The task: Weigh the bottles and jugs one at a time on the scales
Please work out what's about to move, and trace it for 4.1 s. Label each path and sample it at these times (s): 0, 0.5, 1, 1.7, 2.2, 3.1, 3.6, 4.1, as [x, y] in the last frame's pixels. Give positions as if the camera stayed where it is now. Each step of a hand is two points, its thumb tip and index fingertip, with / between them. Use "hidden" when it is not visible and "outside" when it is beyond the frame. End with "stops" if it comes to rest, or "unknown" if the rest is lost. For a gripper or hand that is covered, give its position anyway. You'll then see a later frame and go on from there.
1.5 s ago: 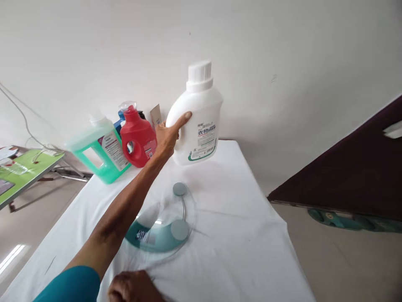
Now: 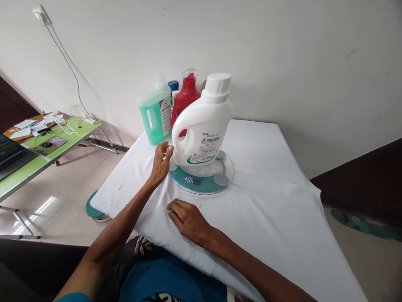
white detergent jug: [201, 128] [201, 128] [201, 128] [201, 128] [201, 128] [203, 125] [195, 116] [140, 130]
left hand: [171, 144]/[171, 144] [165, 148]/[167, 144] [165, 149]/[170, 148] [163, 150]/[166, 147] [161, 153]/[165, 151] [189, 124]/[183, 122] [185, 109]/[177, 117] [133, 126]/[128, 133]

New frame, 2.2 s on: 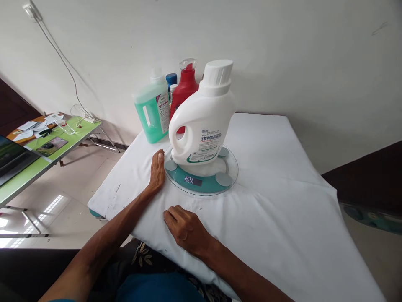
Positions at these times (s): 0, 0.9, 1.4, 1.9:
white detergent jug: [202, 122] [201, 123] [192, 113] [134, 130]
left hand: [158, 154]/[164, 151] [185, 123]/[179, 120] [179, 106]/[173, 115] [125, 126]/[122, 134]

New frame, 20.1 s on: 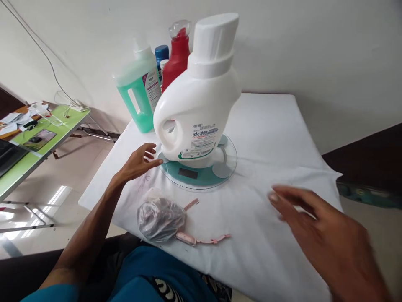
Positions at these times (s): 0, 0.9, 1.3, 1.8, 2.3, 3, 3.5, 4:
white detergent jug: [198, 105] [196, 106] [200, 62] [213, 64] [223, 65] [212, 77] stops
round glass scale: [199, 162] [199, 162] [199, 162] [199, 162] [199, 162] [199, 162] [196, 159] [193, 155]
left hand: [165, 162]/[158, 148] [182, 111]/[174, 116] [190, 59]/[182, 73] [209, 56]/[200, 70] [222, 57]/[212, 74] [158, 136]/[153, 135] unknown

